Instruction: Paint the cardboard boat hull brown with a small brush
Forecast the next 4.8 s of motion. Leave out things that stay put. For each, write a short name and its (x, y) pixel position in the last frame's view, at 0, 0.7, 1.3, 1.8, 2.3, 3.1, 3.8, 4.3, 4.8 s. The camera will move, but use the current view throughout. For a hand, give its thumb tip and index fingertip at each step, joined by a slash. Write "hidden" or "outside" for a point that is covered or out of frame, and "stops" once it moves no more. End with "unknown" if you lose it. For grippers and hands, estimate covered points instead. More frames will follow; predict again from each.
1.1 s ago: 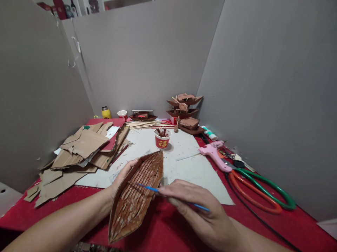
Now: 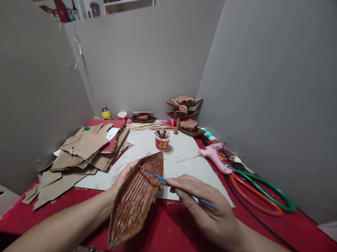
small blue paintbrush: (176, 185) (177, 181) (182, 187) (181, 187) (180, 200) (182, 190) (173, 200) (166, 201) (170, 197)
right hand: (179, 189)/(167, 180) (180, 185)/(170, 176) (184, 187)/(174, 180) (183, 187)/(172, 181) (184, 199)/(172, 197) (182, 191)/(172, 186) (179, 202)/(166, 196) (174, 202)/(161, 199) (174, 198)/(162, 196)

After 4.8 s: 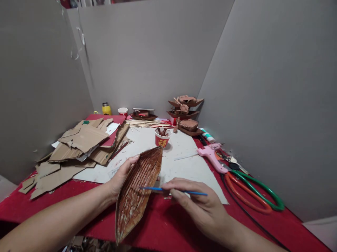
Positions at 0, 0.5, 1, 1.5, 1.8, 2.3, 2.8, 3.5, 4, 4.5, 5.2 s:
brown cardboard boat hull: (138, 193) (138, 193) (137, 194) (137, 194) (138, 193) (137, 193) (138, 193) (140, 188) (140, 186) (141, 182) (141, 180)
small blue paintbrush: (171, 190) (170, 188) (176, 184) (178, 187) (191, 172) (185, 182) (178, 188) (186, 175) (186, 173) (186, 173) (181, 192)
right hand: (174, 192)/(162, 189) (172, 190)/(163, 185) (177, 185)/(168, 179) (177, 187)/(168, 180) (187, 175)/(183, 165) (182, 185)/(175, 178) (179, 189)/(170, 185) (184, 175)/(176, 174) (185, 173)/(177, 170) (183, 174)/(177, 168) (177, 192)/(168, 192)

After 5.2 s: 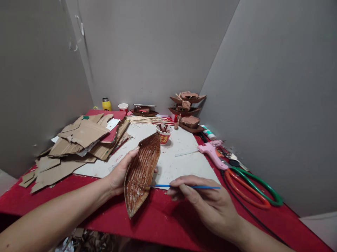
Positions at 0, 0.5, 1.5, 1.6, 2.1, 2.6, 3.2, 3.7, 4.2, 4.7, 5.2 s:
small blue paintbrush: (183, 187) (175, 193) (170, 191) (170, 188) (171, 191) (172, 192) (172, 192) (173, 194) (175, 190) (176, 186) (178, 182)
left hand: (140, 150)/(154, 158) (141, 150)/(154, 160) (140, 149)/(155, 160) (140, 149)/(154, 160) (141, 149)/(155, 161) (141, 149)/(154, 160) (141, 149)/(153, 161) (140, 150)/(153, 160) (141, 150)/(152, 160) (139, 148)/(149, 157) (139, 150)/(148, 151)
right hand: (179, 187)/(169, 187) (177, 191)/(167, 192) (171, 196)/(161, 192) (172, 194)/(162, 191) (170, 192)/(161, 192) (171, 190)/(162, 194) (172, 188)/(164, 194) (173, 191)/(164, 197) (175, 187)/(168, 195) (176, 187)/(169, 190) (175, 185)/(167, 184)

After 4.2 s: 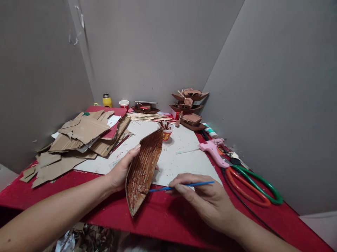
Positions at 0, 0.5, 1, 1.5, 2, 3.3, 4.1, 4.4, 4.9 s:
brown cardboard boat hull: (143, 172) (142, 168) (141, 170) (141, 170) (139, 169) (135, 164) (140, 159) (140, 157) (142, 164)
small blue paintbrush: (177, 187) (178, 183) (180, 179) (178, 169) (175, 157) (178, 150) (184, 148) (203, 141) (186, 145)
left hand: (143, 147)/(154, 157) (140, 145)/(150, 154) (141, 147)/(150, 148) (140, 148)/(150, 151) (138, 146)/(147, 151) (133, 143)/(146, 154) (132, 140)/(150, 149) (137, 140)/(155, 152) (138, 140)/(155, 155)
right hand: (177, 184)/(170, 192) (178, 184)/(170, 187) (177, 182)/(169, 181) (175, 169)/(169, 169) (173, 159)/(168, 160) (179, 154)/(171, 147) (184, 153)/(180, 144) (196, 144)/(194, 136) (183, 150)/(179, 143)

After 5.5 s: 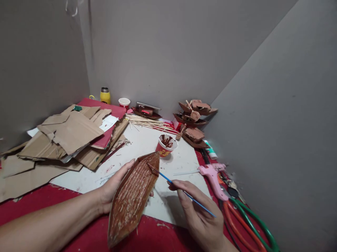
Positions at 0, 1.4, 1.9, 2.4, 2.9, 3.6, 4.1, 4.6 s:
brown cardboard boat hull: (133, 198) (135, 201) (135, 202) (135, 200) (135, 198) (137, 203) stops
small blue paintbrush: (181, 190) (171, 215) (173, 212) (178, 217) (182, 209) (192, 199) (179, 223) (182, 218)
left hand: (134, 161)/(152, 183) (139, 164)/(151, 182) (140, 165)/(152, 178) (137, 164)/(148, 179) (135, 162)/(150, 180) (139, 167)/(149, 167) (141, 171)/(152, 173) (142, 171)/(154, 177)
right hand: (178, 193)/(174, 184) (172, 218)/(164, 210) (175, 215)/(166, 206) (177, 216)/(169, 207) (181, 209)/(172, 201) (191, 199)/(183, 195) (179, 217)/(171, 223) (180, 216)/(172, 218)

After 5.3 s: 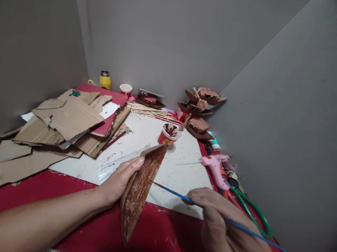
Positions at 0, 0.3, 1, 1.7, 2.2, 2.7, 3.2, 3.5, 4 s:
small blue paintbrush: (213, 213) (184, 220) (180, 216) (180, 211) (180, 218) (156, 228) (155, 235) (156, 231) (157, 230)
left hand: (144, 158)/(154, 163) (141, 155)/(151, 154) (138, 152)/(149, 153) (137, 153)/(149, 158) (137, 153)/(149, 162) (133, 151)/(155, 172) (136, 153)/(157, 173) (136, 155)/(158, 177) (137, 155)/(158, 176)
right hand: (199, 205)/(191, 201) (183, 213)/(171, 214) (183, 214)/(171, 211) (184, 215)/(172, 206) (185, 221)/(172, 213) (163, 251)/(146, 240) outside/(156, 236) (168, 250)/(158, 234) (167, 247)/(149, 234)

